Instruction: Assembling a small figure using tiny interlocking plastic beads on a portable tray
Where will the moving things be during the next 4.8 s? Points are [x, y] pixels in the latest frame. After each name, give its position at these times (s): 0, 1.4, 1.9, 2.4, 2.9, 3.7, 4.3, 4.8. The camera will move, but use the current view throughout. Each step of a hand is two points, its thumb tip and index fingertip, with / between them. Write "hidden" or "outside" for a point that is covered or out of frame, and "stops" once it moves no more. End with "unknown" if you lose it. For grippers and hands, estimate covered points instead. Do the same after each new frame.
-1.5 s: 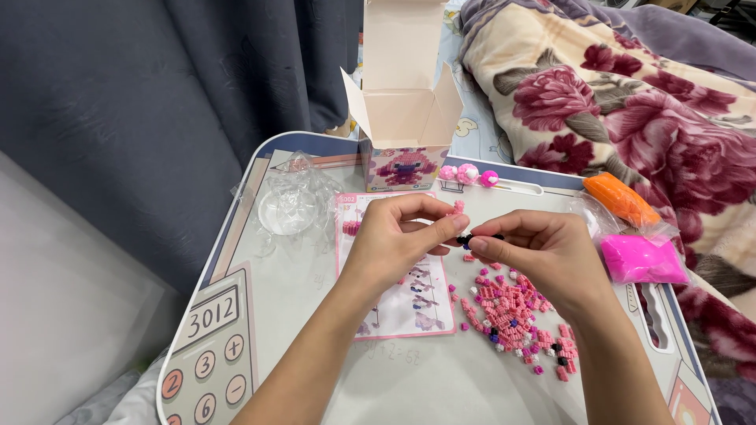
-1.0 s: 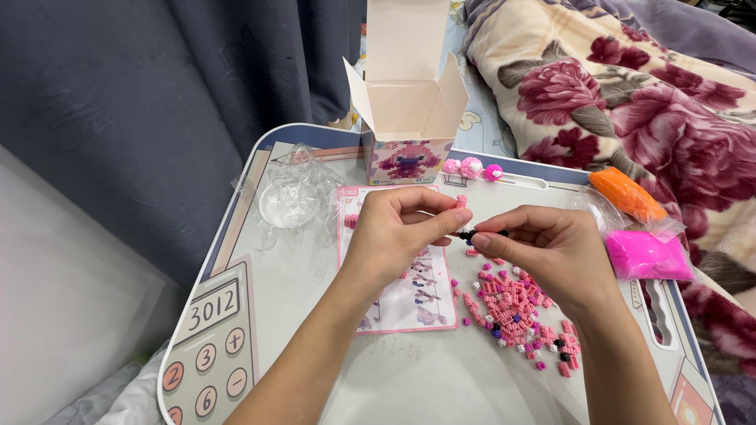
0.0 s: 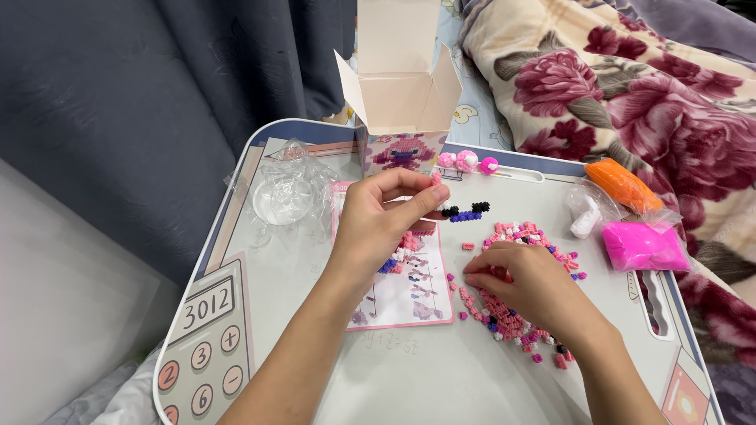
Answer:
pink, black and blue bead assembly: [444, 207] [447, 209] [449, 217] stops
small pink bead: hidden hidden [470, 274] [488, 218] [476, 225] [474, 224] [475, 223] [479, 220]
left hand: [447, 191]/[439, 188] [446, 193]/[442, 194] [454, 211]/[448, 200] [468, 220]/[472, 216] [462, 244]/[455, 217] [460, 236]/[453, 217] [459, 234]/[454, 217] [462, 229]/[455, 211]
right hand: [471, 284]/[463, 275] [475, 299]/[470, 289] [471, 284]/[467, 272] [494, 229]/[491, 212] [486, 226]/[474, 217] [485, 222]/[470, 219] [485, 222]/[471, 219] [480, 230]/[475, 211]

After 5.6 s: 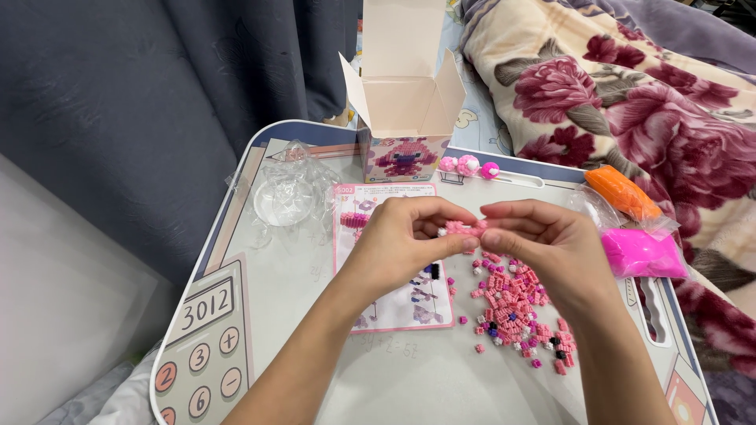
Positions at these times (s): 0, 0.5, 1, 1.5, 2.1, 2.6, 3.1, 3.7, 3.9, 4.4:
pink, black and blue bead assembly: [455, 230] [415, 261] [418, 247] [407, 276] [449, 280] [482, 283] [484, 299] [463, 261] stops
small pink bead: hidden hidden hidden hidden [489, 247] [527, 299] [506, 309] [505, 245] [496, 253] [493, 256]
left hand: [476, 247]/[476, 223] [459, 214]/[467, 215] [433, 227]/[414, 182] [461, 222]/[463, 204] [401, 320]/[423, 295] [474, 292]/[478, 242] [501, 268]/[503, 265] [501, 269]/[497, 278] [501, 269]/[491, 284] [500, 274]/[479, 289]
right hand: [480, 242]/[485, 208] [482, 270]/[473, 262] [500, 253]/[504, 250] [492, 261]/[488, 254] [499, 252]/[497, 250] [530, 302]/[521, 304] [517, 316]/[505, 301] [515, 248]/[506, 243] [508, 255]/[498, 250] [503, 257]/[493, 256]

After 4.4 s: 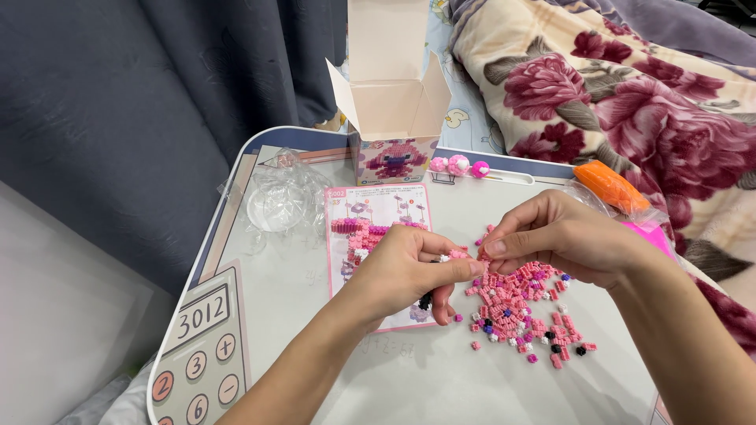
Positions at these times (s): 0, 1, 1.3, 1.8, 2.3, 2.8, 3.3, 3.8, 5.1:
pink, black and blue bead assembly: [451, 257] [450, 258] [451, 257] [443, 240] [438, 234] [453, 245] [443, 219] [452, 248] [446, 242]
small pink bead: [483, 253] [481, 257] [481, 254] [477, 240] [478, 234] [486, 242] hidden hidden hidden
left hand: [488, 269]/[469, 286] [486, 272]/[458, 291] [487, 270]/[463, 289] [479, 249]/[474, 261] [475, 244]/[471, 252] [484, 257]/[480, 259] [466, 209]/[460, 208] [457, 225]/[454, 231] [444, 228]/[439, 216]
right hand: [493, 253]/[484, 253] [493, 255]/[483, 259] [492, 257]/[484, 257] [482, 240]/[473, 238] [485, 241]/[480, 221] [490, 251]/[490, 231] [472, 258]/[452, 224] [470, 256]/[472, 250] [472, 299]/[463, 281]

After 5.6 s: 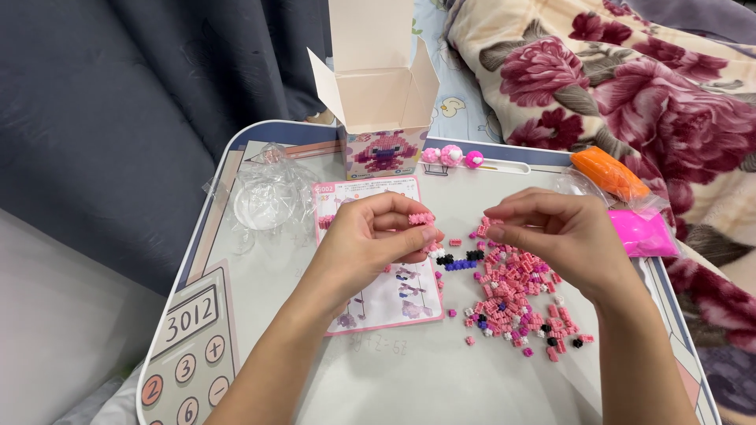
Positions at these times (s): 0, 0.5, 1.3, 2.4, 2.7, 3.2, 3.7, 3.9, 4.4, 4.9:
pink, black and blue bead assembly: [436, 244] [445, 251] [452, 262] [450, 261] [450, 261] [454, 256] [454, 250] [454, 249] [456, 253] [451, 248]
small pink bead: [488, 223] [473, 214] [464, 237] [459, 239] [460, 238] [463, 238] [461, 231] [461, 232] [462, 235] hidden
left hand: [437, 231]/[430, 223] [445, 240]/[441, 233] [453, 260]/[453, 244] [453, 248]/[447, 248] [451, 246]/[449, 250] [459, 263]/[452, 248] [454, 256]/[437, 235] [454, 259]/[440, 236] [458, 262]/[447, 239] [455, 252]/[453, 230]
right hand: [490, 235]/[488, 220] [476, 224]/[475, 210] [474, 235]/[464, 230] [467, 237]/[455, 238] [467, 237]/[462, 236] [471, 236]/[471, 234] [467, 246]/[458, 211] [462, 243]/[458, 214] [461, 246]/[490, 229] [469, 236]/[476, 221]

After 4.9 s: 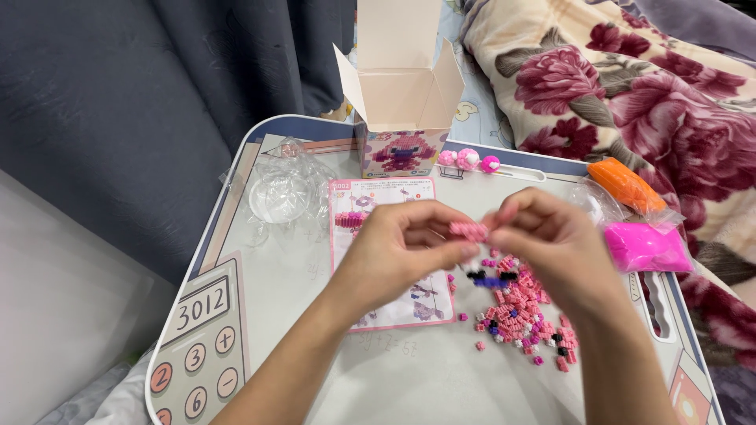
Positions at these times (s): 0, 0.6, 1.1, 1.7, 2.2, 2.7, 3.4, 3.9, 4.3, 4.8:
pink, black and blue bead assembly: [472, 250] [430, 215] [458, 241] [456, 261] [441, 271] [474, 283] [493, 245] [492, 247] [490, 247] [482, 241]
small pink bead: hidden hidden hidden [503, 227] [532, 212] [512, 233] [506, 232] [504, 235] [502, 234] [491, 229]
left hand: [479, 254]/[477, 232] [435, 207]/[427, 187] [461, 235]/[460, 215] [463, 230]/[475, 225] [474, 233]/[473, 233] [495, 266]/[495, 252] [503, 259]/[494, 216] [500, 260]/[492, 218] [499, 260]/[490, 218] [481, 255]/[481, 208]
right hand: [490, 240]/[497, 225] [489, 248]/[485, 237] [503, 255]/[495, 247] [509, 232]/[509, 220] [535, 210]/[535, 205] [518, 241]/[519, 224] [515, 237]/[506, 228] [513, 241]/[507, 232] [510, 242]/[507, 230] [497, 235]/[499, 200]

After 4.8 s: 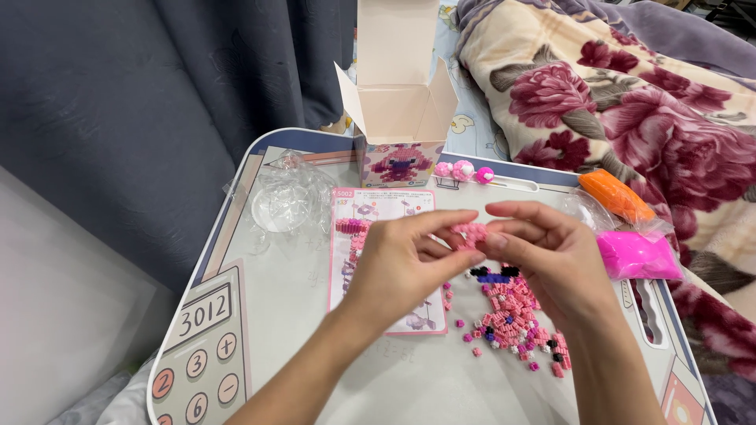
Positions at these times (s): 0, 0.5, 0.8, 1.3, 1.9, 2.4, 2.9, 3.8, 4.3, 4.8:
pink, black and blue bead assembly: [475, 248] [468, 252] [472, 256] [449, 232] [451, 233] [453, 235] [455, 235] [462, 240] [474, 252] [489, 272]
small magenta bead: hidden hidden hidden hidden hidden hidden [535, 370] [556, 231] [519, 244] [531, 265]
left hand: [473, 260]/[473, 216] [466, 263]/[477, 220] [479, 268]/[483, 230] [454, 237]/[457, 201] [453, 240]/[458, 204] [457, 240]/[461, 207] [459, 240]/[460, 208] [462, 246]/[467, 215] [475, 260]/[482, 226] [494, 283]/[498, 249]
right hand: [490, 242]/[492, 208] [478, 254]/[486, 222] [483, 255]/[498, 234] [492, 314]/[485, 291] [499, 324]/[497, 310] [564, 318]/[563, 288] [526, 379]/[537, 366] [561, 241]/[568, 221] [525, 247]/[515, 242] [539, 267]/[527, 260]

